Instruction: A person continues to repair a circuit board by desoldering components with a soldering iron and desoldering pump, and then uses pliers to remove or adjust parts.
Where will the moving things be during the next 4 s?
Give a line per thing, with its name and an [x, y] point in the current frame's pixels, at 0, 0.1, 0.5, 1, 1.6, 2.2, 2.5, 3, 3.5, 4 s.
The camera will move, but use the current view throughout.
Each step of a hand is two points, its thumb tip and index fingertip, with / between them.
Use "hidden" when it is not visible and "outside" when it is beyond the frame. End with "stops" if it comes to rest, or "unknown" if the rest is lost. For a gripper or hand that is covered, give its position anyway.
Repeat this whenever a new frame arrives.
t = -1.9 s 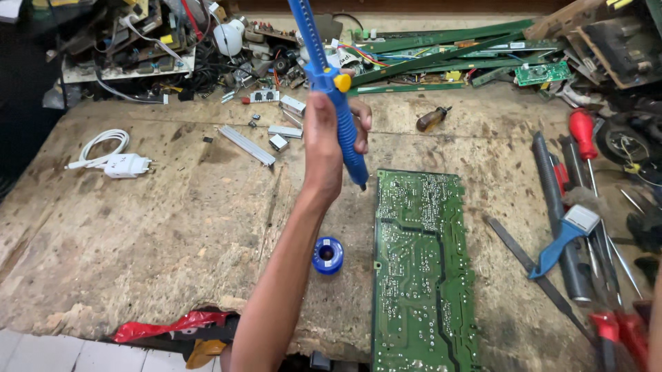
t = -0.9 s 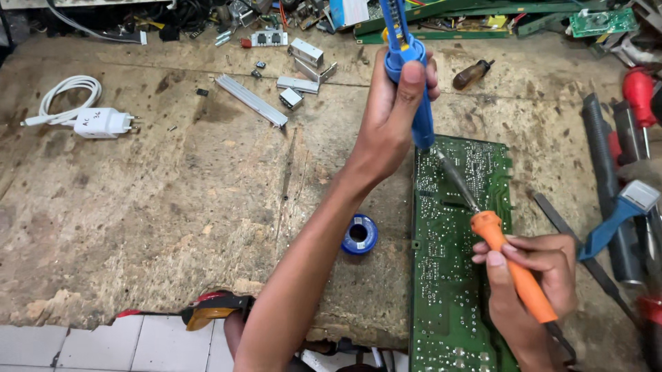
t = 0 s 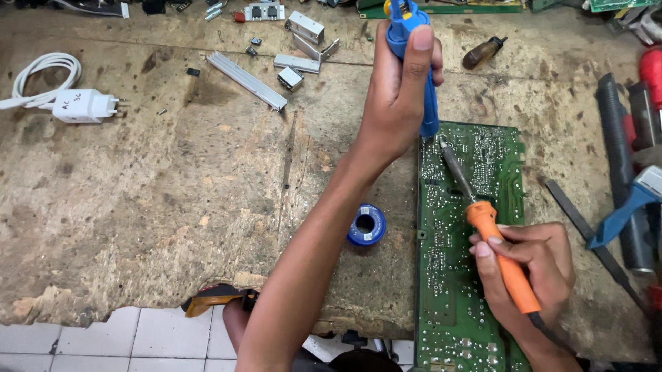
orange-handled soldering iron: [484, 219] [483, 219] [477, 220] stops
left hand: [423, 38]/[428, 42] [427, 41]/[434, 42] [434, 45]/[436, 45] [437, 51]/[438, 52] [440, 57]/[438, 58] [420, 45]/[431, 43] [425, 39]/[435, 40] [438, 34]/[437, 24] [364, 24]/[427, 12] [396, 32]/[429, 16]
right hand: [487, 247]/[496, 250] [484, 247]/[491, 249] [476, 247]/[482, 249] [470, 245]/[479, 249] stops

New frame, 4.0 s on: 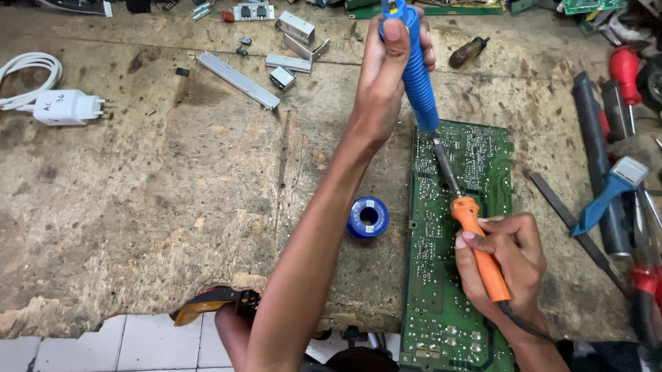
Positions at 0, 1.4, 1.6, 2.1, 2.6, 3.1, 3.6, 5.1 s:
blue desoldering pump: [405, 39] [368, 18] [377, 25] [401, 24] [380, 99] [378, 116] stops
orange-handled soldering iron: [467, 214] outside outside outside outside stops
large green and brown circuit board: [459, 245] [459, 245] [459, 245] [459, 245] [459, 245] [459, 245] [609, 210] [436, 262]
left hand: [393, 29]/[422, 14] [353, 36]/[378, 11] [384, 37]/[380, 17] [433, 29]/[389, 42] [410, 94]/[367, 95] [412, 85]/[378, 79] [455, 100]/[447, 91] outside/[479, 370]
right hand: [462, 237]/[471, 242] outside outside outside outside outside/[460, 360] outside outside

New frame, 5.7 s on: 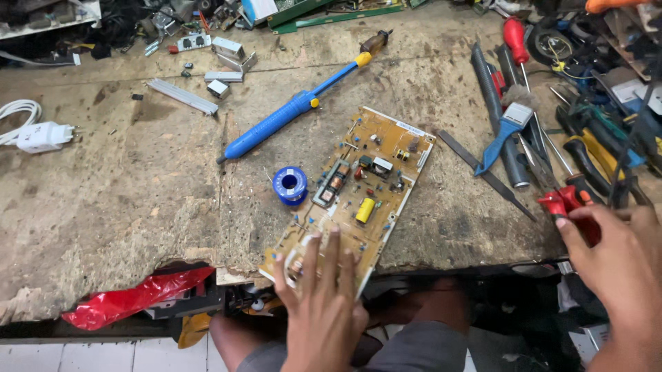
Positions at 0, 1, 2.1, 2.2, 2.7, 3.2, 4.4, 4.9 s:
large green and brown circuit board: [352, 205] [325, 185] stops
red-handled long-nose pliers: [561, 202] [550, 181] [474, 195] [477, 198] [470, 156] [442, 154] [419, 134] [424, 122]
blue spool of solder wire: [291, 185] [279, 136] stops
left hand: [349, 305]/[346, 248] [313, 251]/[282, 215] [382, 170]/[369, 154] [384, 151]/[368, 140] [386, 150]/[360, 122] [388, 152]/[370, 119] [391, 148]/[361, 124] [388, 148]/[362, 122]
right hand: [558, 224]/[578, 215] [603, 182]/[605, 158] [507, 166]/[479, 113] [497, 163]/[477, 119] [519, 100]/[528, 80] [484, 100]/[496, 119] [407, 70]/[429, 78] [418, 67]/[429, 81]

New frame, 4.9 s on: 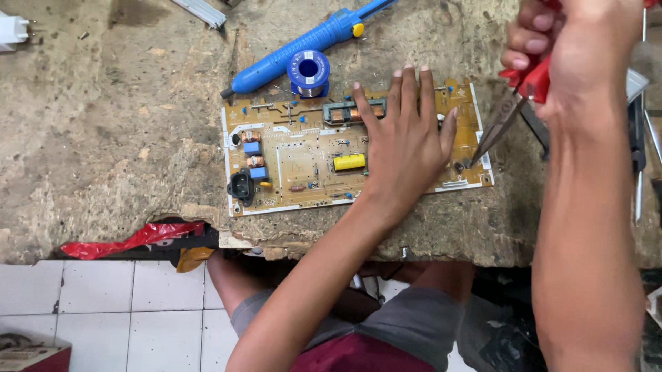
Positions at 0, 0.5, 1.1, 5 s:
red-handled long-nose pliers: [525, 85] [547, 164] [516, 84] hidden
left hand: [457, 113]/[428, 70] [455, 111]/[428, 68] [452, 118]/[433, 79] [439, 105]/[421, 71]
right hand: outside/[561, 22] [629, 132]/[604, 154] outside/[554, 23] unknown

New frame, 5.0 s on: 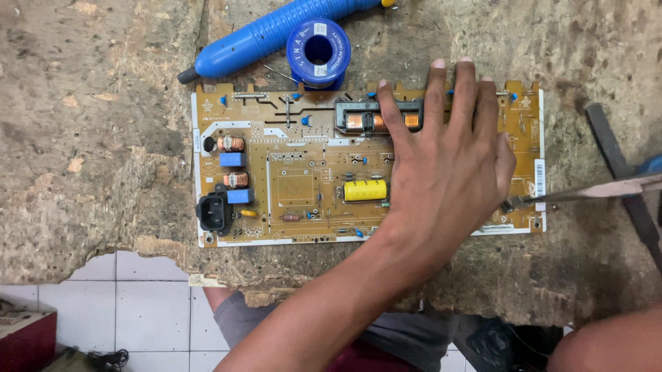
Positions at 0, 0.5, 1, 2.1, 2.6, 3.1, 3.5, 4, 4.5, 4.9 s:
large green and brown circuit board: [368, 163] [368, 163] [368, 163] [368, 163] [368, 163] [368, 163] [368, 163] [403, 171] [428, 221] [360, 257]
red-handled long-nose pliers: hidden hidden [595, 177] outside outside [654, 63] stops
blue-handled paintbrush: hidden [638, 195] [638, 195] [638, 195] outside outside stops
left hand: [500, 137]/[480, 82] [501, 142]/[484, 85] [510, 146]/[493, 88] [511, 147]/[483, 89] [560, 170]/[521, 90] [209, 247]/[158, 248] [246, 247]/[159, 250] [365, 187]/[307, 112] outside outside/[299, 365]

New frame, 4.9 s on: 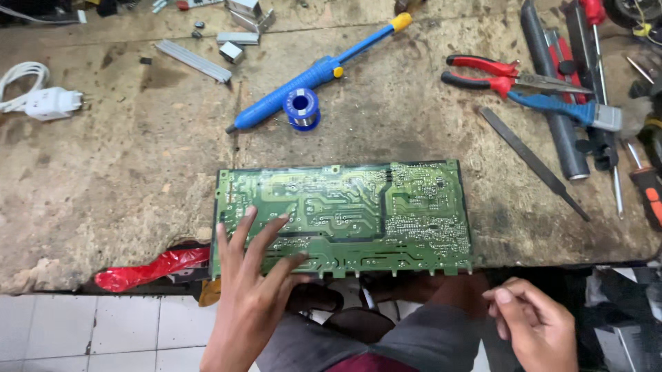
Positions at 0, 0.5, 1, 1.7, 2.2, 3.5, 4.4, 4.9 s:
large green and brown circuit board: [341, 220] [343, 218] [343, 218] [343, 218] [343, 218] [345, 210] [343, 204] [339, 209]
left hand: [304, 273]/[299, 266] [230, 228]/[219, 217] [203, 174]/[196, 159] [216, 170]/[209, 162] [217, 171]/[211, 164] [224, 171]/[223, 167] [217, 175]/[218, 169] [246, 281]/[224, 226]
right hand: [498, 290]/[486, 302] [503, 218]/[499, 225] [480, 204]/[479, 203] [477, 204]/[474, 200] [476, 202]/[474, 200] [478, 198]/[473, 200] [464, 210]/[468, 193] [489, 206]/[480, 194]

